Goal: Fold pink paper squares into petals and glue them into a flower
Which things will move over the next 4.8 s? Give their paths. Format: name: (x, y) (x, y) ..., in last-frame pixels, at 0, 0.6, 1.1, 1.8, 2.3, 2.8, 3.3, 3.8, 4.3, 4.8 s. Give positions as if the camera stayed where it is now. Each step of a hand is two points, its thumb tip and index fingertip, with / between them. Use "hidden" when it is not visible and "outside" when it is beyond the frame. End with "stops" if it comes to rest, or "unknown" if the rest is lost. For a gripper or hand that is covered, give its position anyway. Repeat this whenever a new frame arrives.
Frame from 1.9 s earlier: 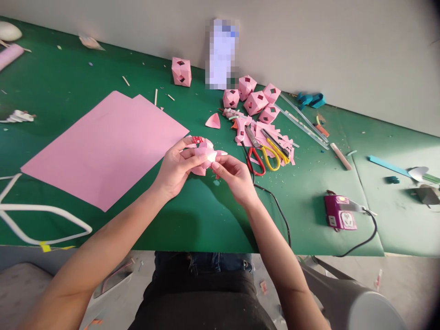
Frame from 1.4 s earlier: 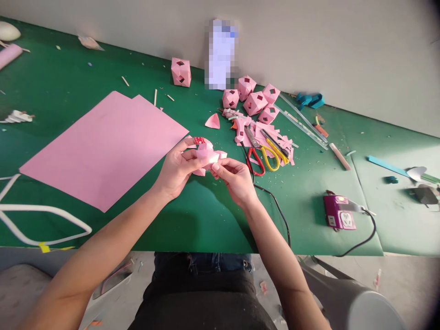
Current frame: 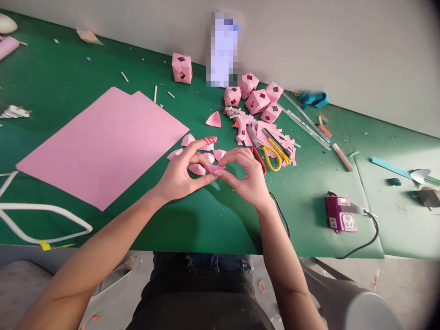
pink folded paper petal: (214, 119) (214, 119) (214, 119) (218, 146) (218, 158) (220, 160) (220, 167) (212, 167) (211, 164) (215, 168)
left hand: (220, 178)/(214, 141) (212, 160)/(206, 141) (191, 157)/(194, 139) unknown
right hand: (211, 169)/(218, 170) (218, 175)/(221, 182) (221, 128)/(221, 124) (215, 141)/(216, 145) (218, 160)/(220, 159) (229, 161)/(226, 162) (226, 166)/(225, 162) (220, 169)/(216, 168) (217, 168)/(213, 164) (225, 167)/(216, 163)

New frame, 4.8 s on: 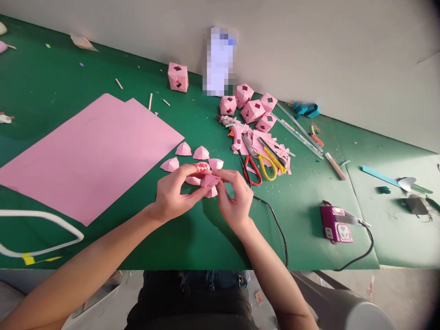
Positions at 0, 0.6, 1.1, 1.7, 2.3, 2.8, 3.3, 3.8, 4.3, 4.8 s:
pink folded paper petal: (210, 181) (213, 181) (209, 177) (206, 171) (207, 171) (207, 177) (208, 178) (208, 174) (202, 167) (201, 168)
left hand: (212, 183)/(204, 170) (219, 190)/(208, 170) (213, 180)/(203, 165) (205, 168)/(207, 158) (211, 175)/(203, 161) (216, 189)/(202, 164) (216, 189)/(205, 162) (213, 179)/(207, 162) (202, 159)/(201, 161) (202, 159)/(202, 157)
right hand: (220, 179)/(211, 174) (218, 175)/(218, 175) (221, 178)/(211, 176) (222, 175)/(216, 166) (209, 178)/(214, 180) (216, 174)/(216, 178) (216, 174)/(217, 179) (218, 170)/(215, 178) (210, 172)/(210, 178) (203, 175)/(205, 177)

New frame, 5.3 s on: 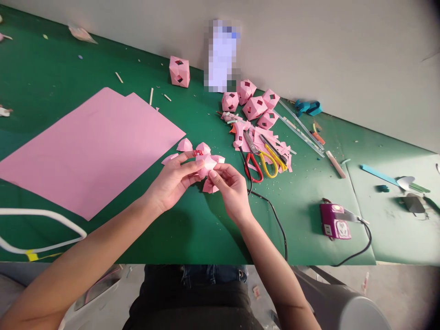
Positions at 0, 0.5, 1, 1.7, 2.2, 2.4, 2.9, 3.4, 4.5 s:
pink folded paper petal: (206, 165) (206, 165) (204, 164) (210, 175) (212, 172) (209, 169) (207, 178) (201, 160) (211, 163)
left hand: (207, 157)/(208, 155) (208, 159)/(206, 156) (213, 172)/(198, 146) (220, 186)/(213, 162) (218, 181)/(210, 159) (216, 177)/(207, 155) (216, 189)/(215, 157) (206, 162)/(198, 143) (208, 158)/(209, 153)
right hand: (208, 169)/(212, 171) (210, 170)/(216, 168) (217, 167)/(215, 160) (216, 168)/(218, 169) (221, 164)/(219, 165) (220, 167)/(217, 166) (211, 179)/(214, 184) (226, 164)/(216, 164) (211, 168)/(209, 174)

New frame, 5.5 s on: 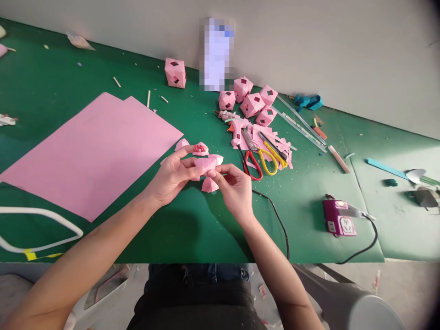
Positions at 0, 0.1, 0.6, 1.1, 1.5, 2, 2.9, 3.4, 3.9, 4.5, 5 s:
pink folded paper petal: (206, 166) (206, 166) (207, 172) (208, 174) (206, 176) (202, 181) (203, 180) (202, 183) (200, 174) (203, 176) (203, 172)
left hand: (206, 167)/(202, 150) (206, 167)/(204, 152) (208, 176)/(210, 154) (211, 177)/(211, 161) (208, 171)/(209, 160) (206, 169)/(211, 151) (205, 168)/(211, 149) (205, 171)/(214, 153) (201, 162)/(204, 148) (204, 166)/(204, 151) (209, 176)/(209, 155)
right hand: (207, 169)/(211, 176) (208, 169)/(211, 176) (215, 170)/(214, 182) (216, 170)/(216, 182) (211, 170)/(213, 183) (210, 171)/(214, 186) (209, 170)/(212, 184) (207, 176)/(211, 188) (207, 173)/(209, 184) (210, 174)/(212, 184) (208, 170)/(209, 182)

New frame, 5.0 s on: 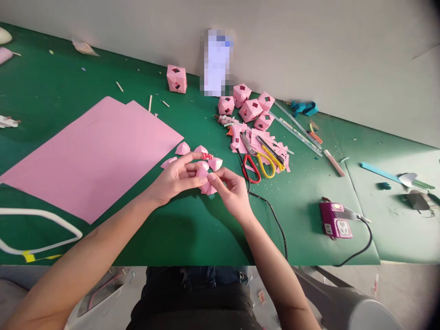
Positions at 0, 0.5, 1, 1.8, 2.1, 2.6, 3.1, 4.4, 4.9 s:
pink folded paper petal: (203, 175) (201, 167) (202, 170) (201, 169) (202, 171) (204, 176) (213, 170) (210, 174) (209, 177)
left hand: (209, 178)/(209, 158) (204, 168)/(201, 152) (208, 177)/(204, 157) (208, 174)/(202, 156) (208, 180)/(204, 155) (210, 181)/(207, 161) (216, 183)/(206, 162) (215, 184)/(206, 159) (216, 189)/(207, 155)
right hand: (208, 173)/(209, 184) (207, 173)/(209, 179) (210, 173)/(212, 181) (211, 174)/(206, 174) (210, 177)/(206, 181) (210, 178)/(213, 187) (221, 168)/(222, 179) (219, 166)/(211, 178) (218, 168)/(218, 185)

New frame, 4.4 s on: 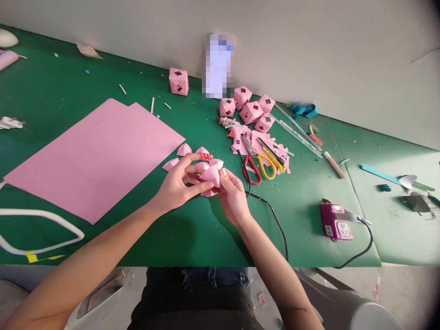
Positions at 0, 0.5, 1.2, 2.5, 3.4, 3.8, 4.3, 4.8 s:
pink folded paper petal: (212, 175) (210, 178) (209, 176) (223, 162) (226, 174) (226, 174) (209, 173) (209, 173)
left hand: (217, 185)/(207, 160) (218, 190)/(208, 156) (216, 188)/(207, 156) (200, 176)/(203, 152) (204, 174)/(207, 158) (204, 171)/(206, 157) (203, 162)/(207, 156) (213, 173)/(203, 159)
right hand: (220, 168)/(213, 179) (219, 170)/(220, 186) (220, 168)/(216, 182) (219, 170)/(228, 160) (233, 167)/(234, 162) (236, 167)/(237, 163) (217, 169)/(215, 160) (216, 167)/(218, 177)

